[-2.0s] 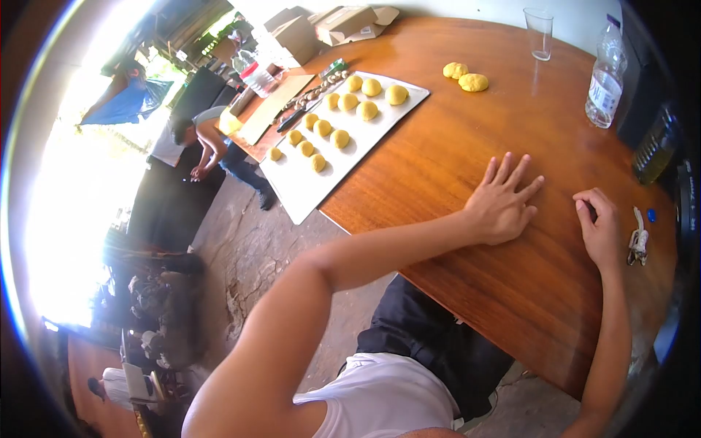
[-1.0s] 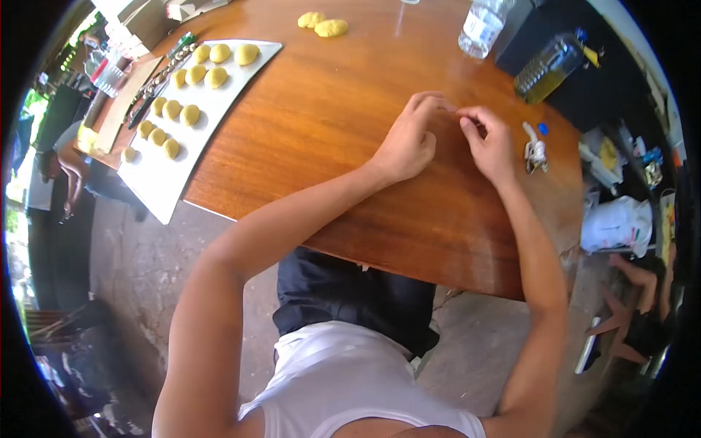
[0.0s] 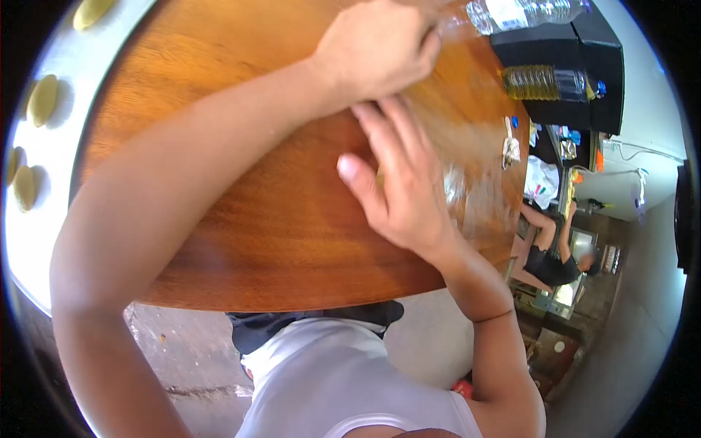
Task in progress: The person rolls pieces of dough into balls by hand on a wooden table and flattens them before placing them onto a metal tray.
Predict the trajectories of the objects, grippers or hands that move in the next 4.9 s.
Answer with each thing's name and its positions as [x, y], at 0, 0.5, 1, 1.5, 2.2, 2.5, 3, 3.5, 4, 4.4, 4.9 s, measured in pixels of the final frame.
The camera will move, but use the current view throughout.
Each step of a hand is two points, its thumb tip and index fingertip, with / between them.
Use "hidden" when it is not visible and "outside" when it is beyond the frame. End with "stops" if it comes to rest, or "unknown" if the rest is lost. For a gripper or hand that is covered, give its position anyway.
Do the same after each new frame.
yellow dough ball: [381, 177] [417, 175] [444, 173] [464, 172] hidden hidden hidden [424, 208] [429, 191] [433, 179] hidden
left hand: [428, 40]/[409, 44] [434, 35]/[416, 38] [435, 43]/[417, 43] [441, 52]/[421, 53] [440, 57]/[420, 59] [433, 49]/[410, 56] [429, 29]/[413, 19] [457, 168]/[458, 120] [478, 229]/[489, 195] [459, 172]/[464, 134] [455, 284]/[477, 235]
right hand: [360, 160]/[373, 110] [391, 110]/[408, 72] [440, 129]/[460, 98] [448, 160]/[468, 124] [439, 117]/[460, 79] [417, 255]/[441, 168] [394, 155]/[409, 69] [523, 112]/[506, 78] [514, 104]/[503, 76] [522, 104]/[507, 79] [508, 100]/[498, 76]

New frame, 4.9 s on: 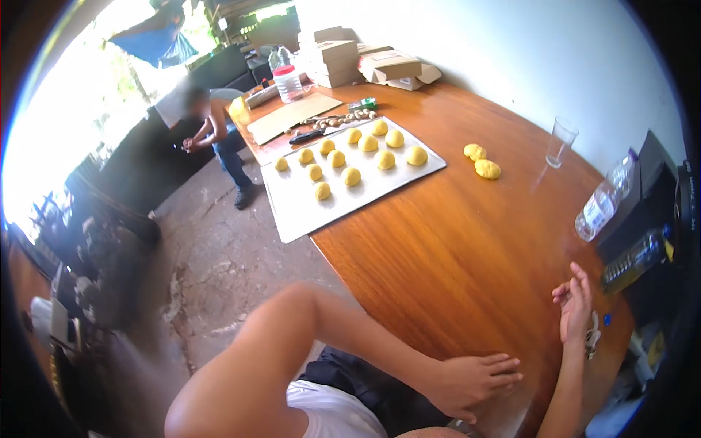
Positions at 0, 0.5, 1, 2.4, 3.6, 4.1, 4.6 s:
yellow dough ball: hidden hidden hidden [509, 291] [508, 306] [470, 334] [499, 330]
left hand: [478, 414]/[518, 382] [528, 317]/[544, 300] [442, 386]/[470, 360] [530, 282]/[540, 258] [519, 297]/[532, 274] [486, 248]/[495, 257] [498, 213]/[502, 211]
right hand: [574, 279]/[572, 263] [572, 284]/[573, 269] [573, 285]/[570, 276] [573, 285]/[566, 276] [569, 286]/[564, 277] [473, 336]/[471, 314] [492, 314]/[504, 300]

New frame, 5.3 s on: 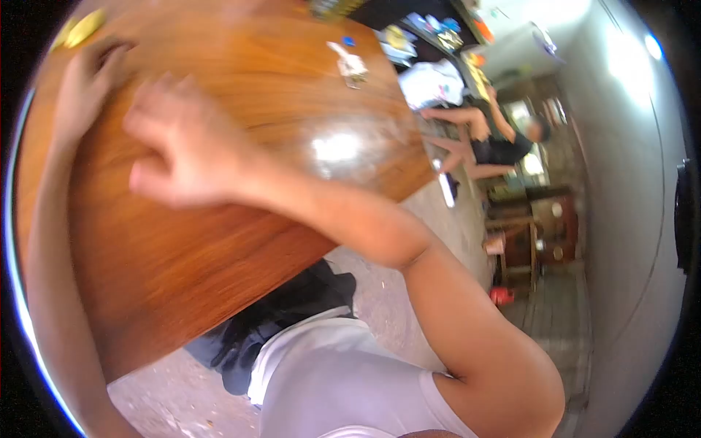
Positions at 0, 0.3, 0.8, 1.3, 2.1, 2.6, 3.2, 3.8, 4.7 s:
yellow dough ball: [294, 164] [302, 167] [278, 208] [222, 226] [263, 146] [192, 165] [232, 180] [218, 199] [217, 244]
left hand: [121, 50]/[128, 45] [124, 49]/[129, 44] [121, 57]/[124, 55] [115, 59]/[120, 58] [144, 51]/[138, 53] [124, 55]/[132, 57] [255, 205]/[241, 169] [231, 201]/[210, 173] [204, 214]/[190, 175]
right hand: [150, 179]/[150, 130] [274, 160]/[267, 127] [266, 222]/[251, 184] [220, 270]/[194, 234] [255, 153]/[241, 122] [180, 185]/[150, 137] [272, 39]/[274, 47] [292, 41]/[294, 49] [282, 33]/[276, 35]

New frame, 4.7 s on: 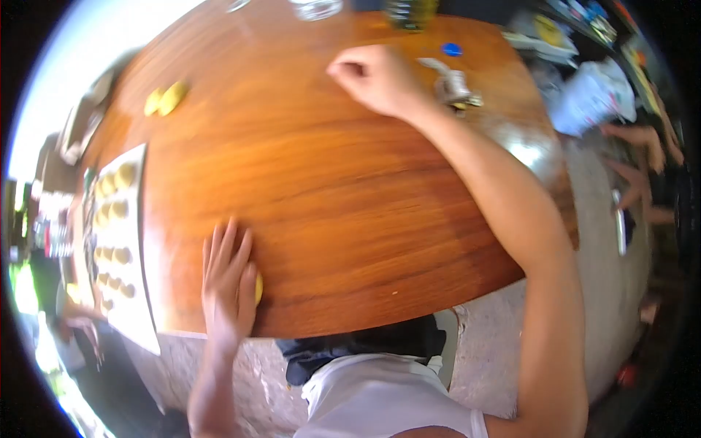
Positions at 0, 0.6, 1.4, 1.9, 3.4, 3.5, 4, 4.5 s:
yellow dough ball: [256, 288] [247, 273] [260, 251] [268, 237] hidden hidden [285, 174] [273, 230]
left hand: [250, 265]/[246, 232] [251, 262]/[237, 225] [324, 153]/[298, 110] [274, 196]/[268, 156] [343, 146]/[313, 108] [312, 154]/[307, 117] [196, 122]/[205, 123] [179, 123]/[193, 125]
right hand: [332, 72]/[333, 72] [334, 70]/[338, 72] [337, 73]/[339, 73] [332, 75]/[334, 75] [337, 79]/[335, 75] [333, 80]/[331, 76] [264, 175]/[258, 129] [278, 240]/[257, 209]

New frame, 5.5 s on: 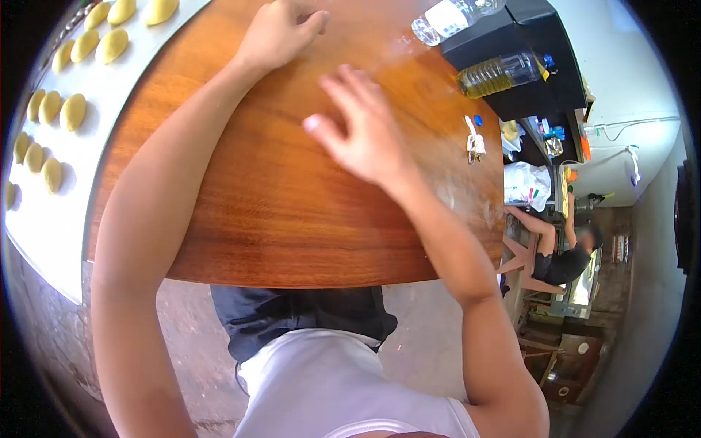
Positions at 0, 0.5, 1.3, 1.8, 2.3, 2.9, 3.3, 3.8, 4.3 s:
yellow dough ball: [392, 181] [400, 184] [401, 173] [401, 167] [406, 191] [414, 188] [381, 216] hidden hidden
right hand: [321, 131]/[334, 89] [379, 173]/[385, 137] [341, 133]/[357, 97] [379, 154]/[390, 118] [395, 196]/[393, 169] [396, 183]/[397, 154] [363, 230]/[349, 204] [341, 218]/[330, 182] [340, 139]/[341, 105]

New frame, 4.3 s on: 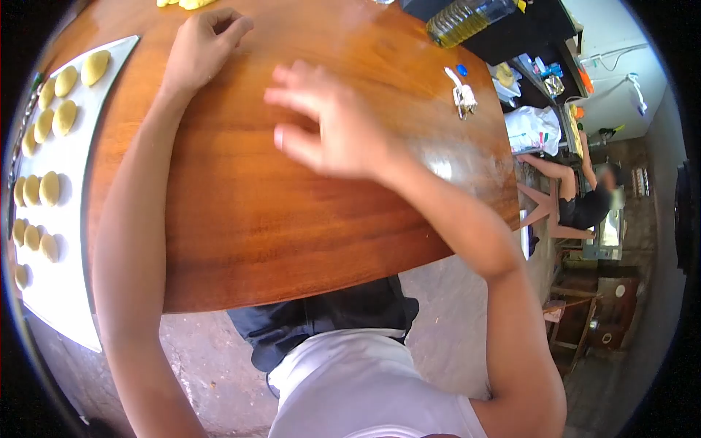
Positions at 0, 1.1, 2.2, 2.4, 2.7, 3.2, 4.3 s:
yellow dough ball: hidden [360, 123] [319, 122] [329, 135] [347, 159] [411, 162] [333, 139]
left hand: [249, 21]/[241, 28] [251, 21]/[239, 32] [245, 24]/[236, 38] [254, 37]/[247, 45] [343, 194]/[360, 142] [417, 158]/[424, 129] [362, 100]/[345, 69]
right hand: [292, 132]/[283, 95] [332, 98]/[331, 68] [306, 124]/[305, 89] [269, 155]/[251, 117] [390, 83]/[382, 70] [417, 67]/[410, 68] [406, 73]/[399, 75]

